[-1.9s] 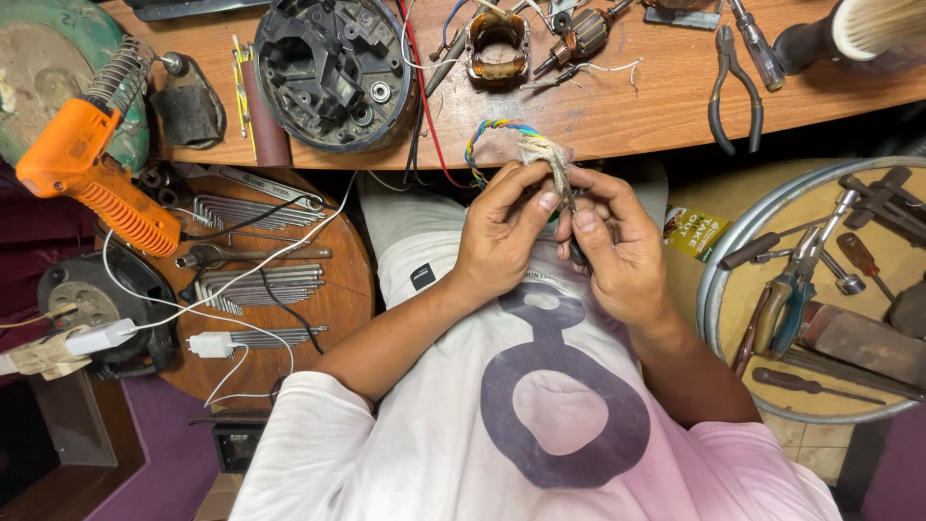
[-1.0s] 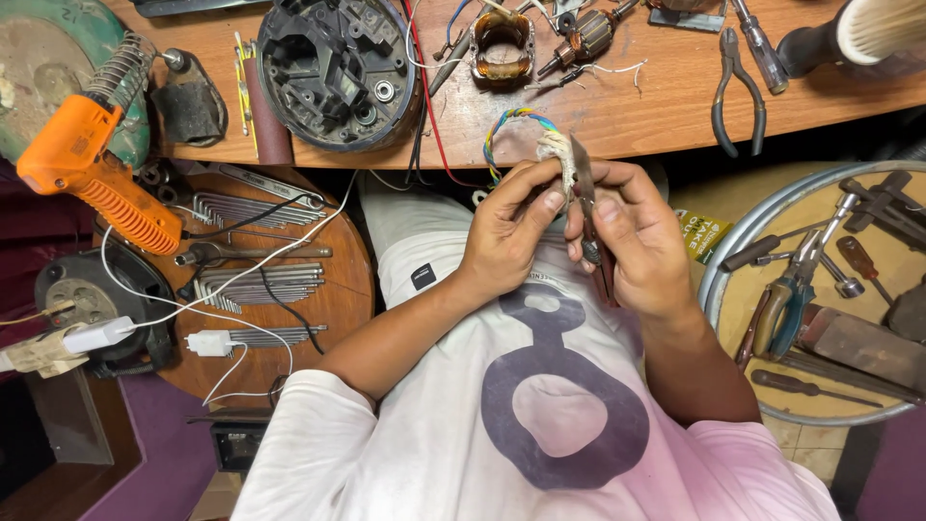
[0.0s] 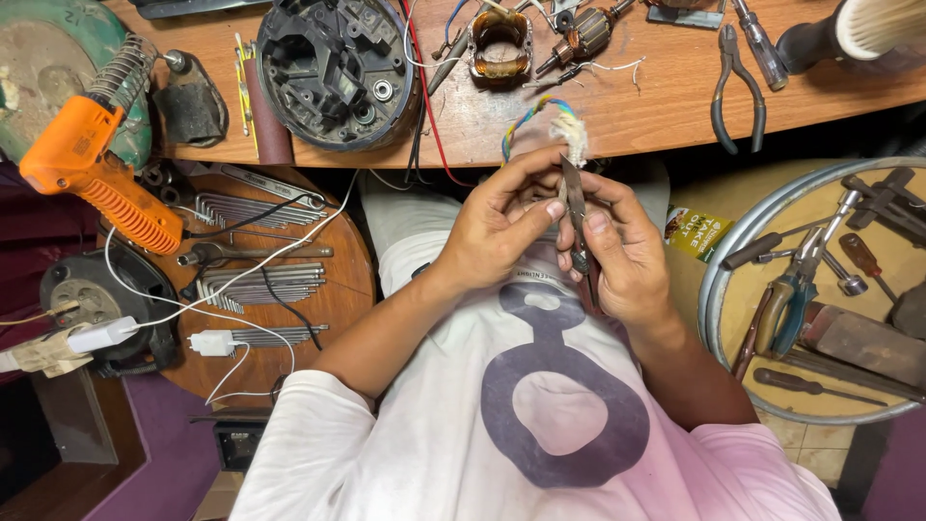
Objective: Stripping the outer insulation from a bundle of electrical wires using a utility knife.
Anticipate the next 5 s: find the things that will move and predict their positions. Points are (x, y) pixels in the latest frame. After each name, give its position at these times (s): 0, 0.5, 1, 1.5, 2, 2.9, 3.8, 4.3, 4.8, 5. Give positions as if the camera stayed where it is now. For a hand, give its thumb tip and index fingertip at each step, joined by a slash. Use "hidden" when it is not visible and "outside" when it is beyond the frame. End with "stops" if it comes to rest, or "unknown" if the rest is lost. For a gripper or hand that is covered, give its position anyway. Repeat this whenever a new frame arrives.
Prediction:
multicolored wire bundle with frayed white sheath: (569, 133) (568, 129) (566, 124) (563, 124) (564, 130) (577, 124) (563, 129) (568, 161) (585, 157) (571, 163)
red-handled utility knife: (579, 239) (589, 237) (585, 236) (593, 237) (589, 237) (597, 232) (584, 229) (596, 229) (614, 236) (604, 237)
left hand: (563, 207)/(570, 153) (569, 209)/(573, 153) (584, 213)/(575, 149) (579, 204)/(569, 154) (580, 208)/(572, 160) (588, 210)/(588, 170) (576, 207)/(570, 164) (570, 211)/(581, 185) (577, 213)/(586, 187) (583, 217)/(581, 189)
right hand: (592, 217)/(576, 178) (602, 221)/(587, 179) (599, 223)/(585, 181) (610, 225)/(599, 180) (600, 226)/(590, 185) (620, 212)/(597, 188) (598, 218)/(588, 178) (612, 218)/(604, 185) (632, 193)/(600, 181) (620, 202)/(592, 189)

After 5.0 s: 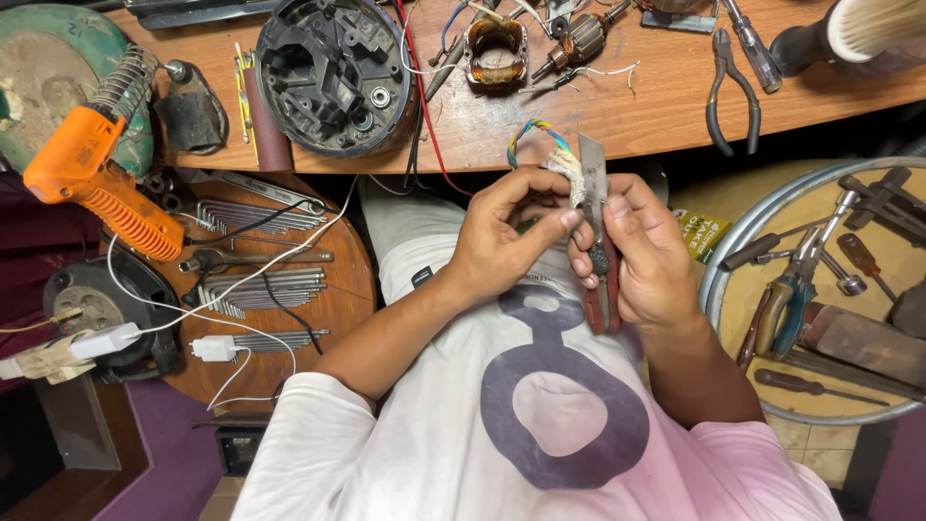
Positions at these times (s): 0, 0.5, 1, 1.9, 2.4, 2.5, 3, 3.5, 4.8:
multicolored wire bundle with frayed white sheath: (566, 166) (573, 169) (573, 167) (556, 147) (561, 142) (565, 142) (572, 159) (561, 148) (569, 173)
red-handled utility knife: (599, 239) (634, 207) (632, 196) (582, 208) (577, 194) (576, 190) (569, 197) (567, 198) (598, 216)
left hand: (578, 219)/(576, 192) (575, 210)/(577, 199) (568, 204)/(569, 193) (551, 189)/(549, 173) (550, 192)/(550, 173) (555, 190)/(550, 162) (537, 179)/(549, 165) (544, 183)/(545, 170) (547, 175)/(556, 161)
right hand: (614, 204)/(587, 192) (581, 199)/(589, 182) (588, 188)/(592, 181) (594, 223)/(569, 188) (593, 209)/(574, 175) (591, 207)/(576, 173) (587, 217)/(565, 181) (580, 216)/(562, 180) (601, 221)/(580, 188)

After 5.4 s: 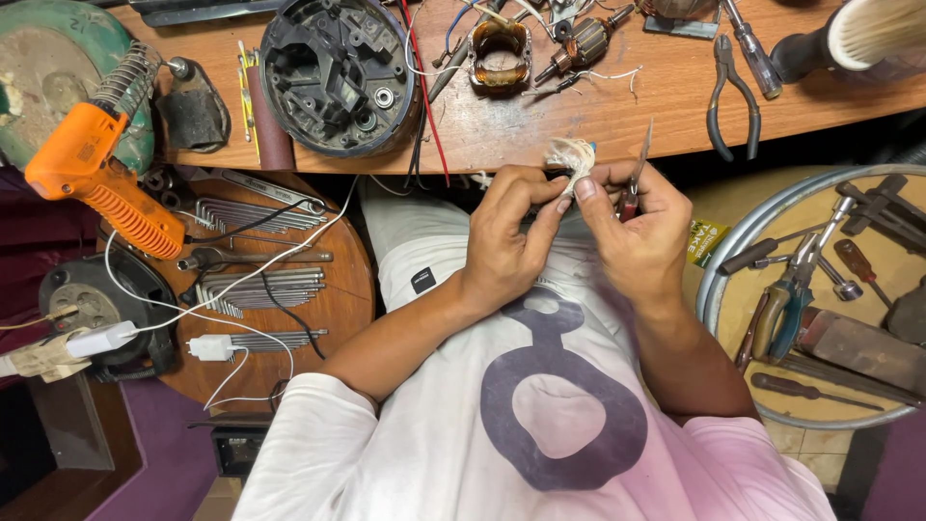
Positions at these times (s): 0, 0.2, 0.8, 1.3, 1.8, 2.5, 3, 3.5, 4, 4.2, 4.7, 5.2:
multicolored wire bundle with frayed white sheath: (573, 158) (572, 165) (577, 167) (586, 197) (577, 164) (557, 168) (559, 164) (557, 174) (574, 176) (573, 177) stops
red-handled utility knife: (631, 197) (618, 193) (652, 200) (639, 186) (589, 207) (578, 201) (578, 205) (578, 208) (604, 233) (604, 231) (580, 208) (582, 222)
left hand: (563, 200)/(565, 184) (566, 202)/(565, 185) (553, 193)/(558, 178) (567, 201)/(577, 186) (558, 194)/(557, 176) (563, 212)/(562, 197) (558, 204)/(556, 189) (564, 214)/(560, 203) (560, 206)/(563, 186) (561, 205)/(565, 187) (563, 200)/(562, 187) (587, 213)/(583, 199)
right hand: (583, 180)/(588, 181) (593, 175)/(592, 187) (596, 191)/(607, 178) (602, 196)/(601, 198) (587, 215)/(592, 160) (587, 217)/(583, 179) (587, 219)/(580, 178) (586, 216)/(581, 187) (615, 195)/(605, 190) (612, 192)/(602, 185) (586, 219)/(581, 174) (596, 209)/(584, 194)

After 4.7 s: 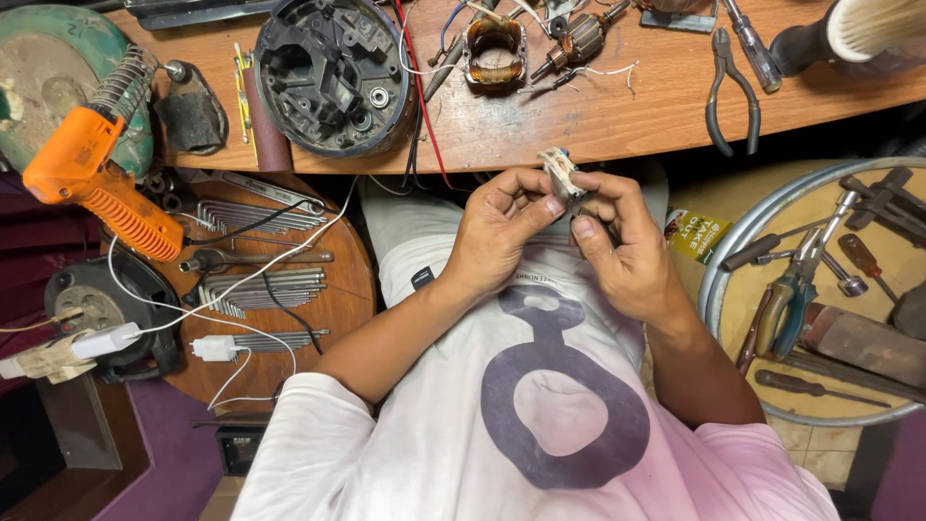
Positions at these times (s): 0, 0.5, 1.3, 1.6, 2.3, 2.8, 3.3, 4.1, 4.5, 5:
red-handled utility knife: (576, 207) (579, 221) (575, 206) (572, 201) (577, 205) (575, 195) (600, 228) (573, 212) (598, 238) (621, 203)
left hand: (560, 199)/(558, 186) (583, 212)/(579, 198) (558, 200)/(555, 188) (564, 206)/(559, 197) (557, 196)/(554, 184) (566, 205)/(564, 198) (556, 201)/(559, 187) (556, 204)/(557, 195) (555, 206)/(555, 195) (566, 205)/(567, 194)
right hand: (582, 218)/(577, 173) (593, 208)/(580, 193) (576, 223)/(576, 181) (578, 207)/(572, 177) (584, 219)/(578, 172) (584, 208)/(579, 181) (611, 201)/(589, 183) (581, 219)/(578, 189) (612, 196)/(587, 193) (570, 202)/(579, 205)

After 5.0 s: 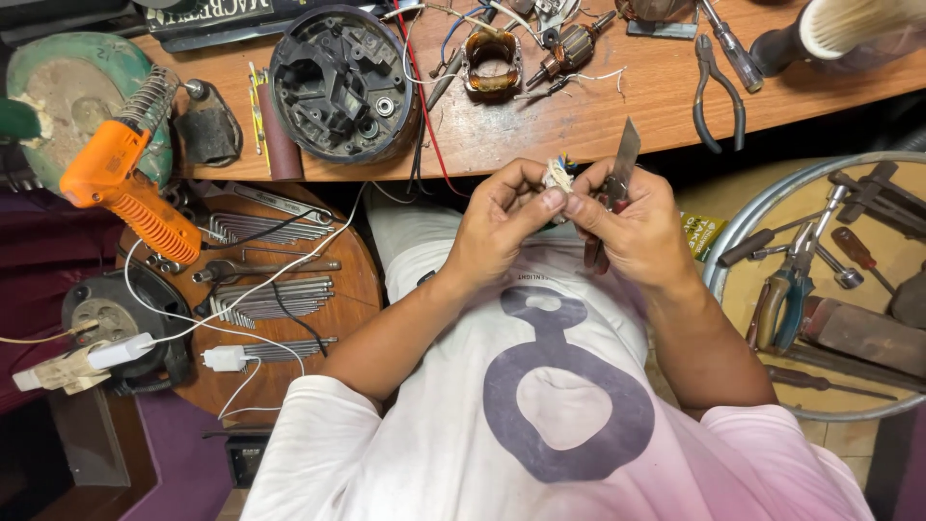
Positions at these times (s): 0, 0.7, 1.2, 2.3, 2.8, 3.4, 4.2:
multicolored wire bundle with frayed white sheath: (557, 178) (548, 168) (587, 176) (578, 183) (575, 175) (571, 172) (557, 165)
red-handled utility knife: (613, 194) (614, 174) (638, 182) (641, 181) (637, 182) (627, 186) (622, 197)
left hand: (560, 194)/(561, 186) (522, 190)/(519, 191) (564, 217)/(565, 202) (536, 212)/(529, 161) (565, 205)/(539, 159) (572, 214)/(565, 188) (572, 203)/(559, 176)
right hand: (566, 195)/(574, 198) (572, 167)/(574, 171) (608, 155)/(602, 172) (595, 173)/(595, 182) (585, 168)/(586, 183) (571, 184)/(577, 199) (569, 189)/(569, 182)

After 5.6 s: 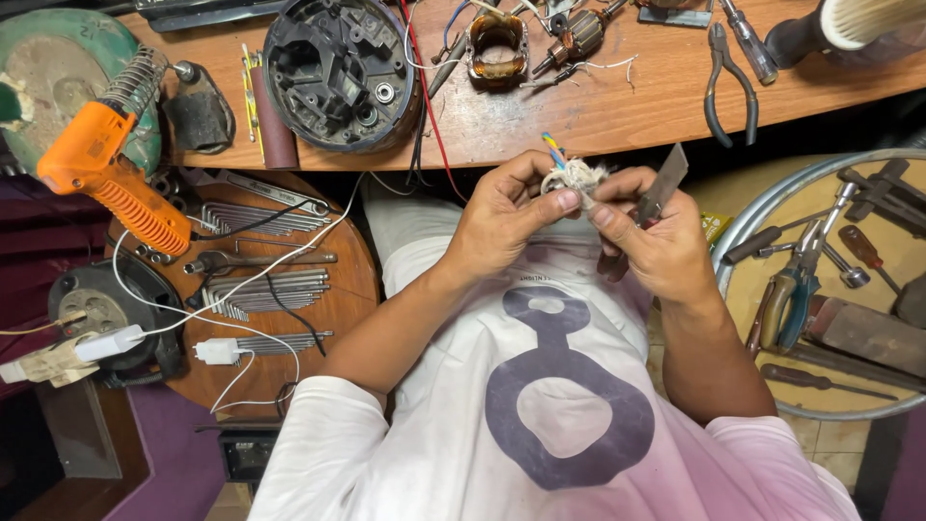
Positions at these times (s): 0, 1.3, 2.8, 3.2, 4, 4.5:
multicolored wire bundle with frayed white sheath: (570, 172) (581, 163) (612, 181) (608, 194) (589, 171) (592, 171)
red-handled utility knife: (645, 210) (647, 216) (682, 170) (672, 166) (656, 189) (702, 226)
left hand: (578, 199)/(575, 181) (556, 157)/(594, 105) (614, 220)/(590, 220) (581, 223)/(561, 232) (563, 175)/(548, 197) (572, 185)/(559, 199)
right hand: (594, 208)/(597, 196) (603, 206)/(601, 204) (624, 167)/(628, 142) (627, 160)/(641, 144) (664, 199)/(667, 158) (627, 218)/(631, 204)

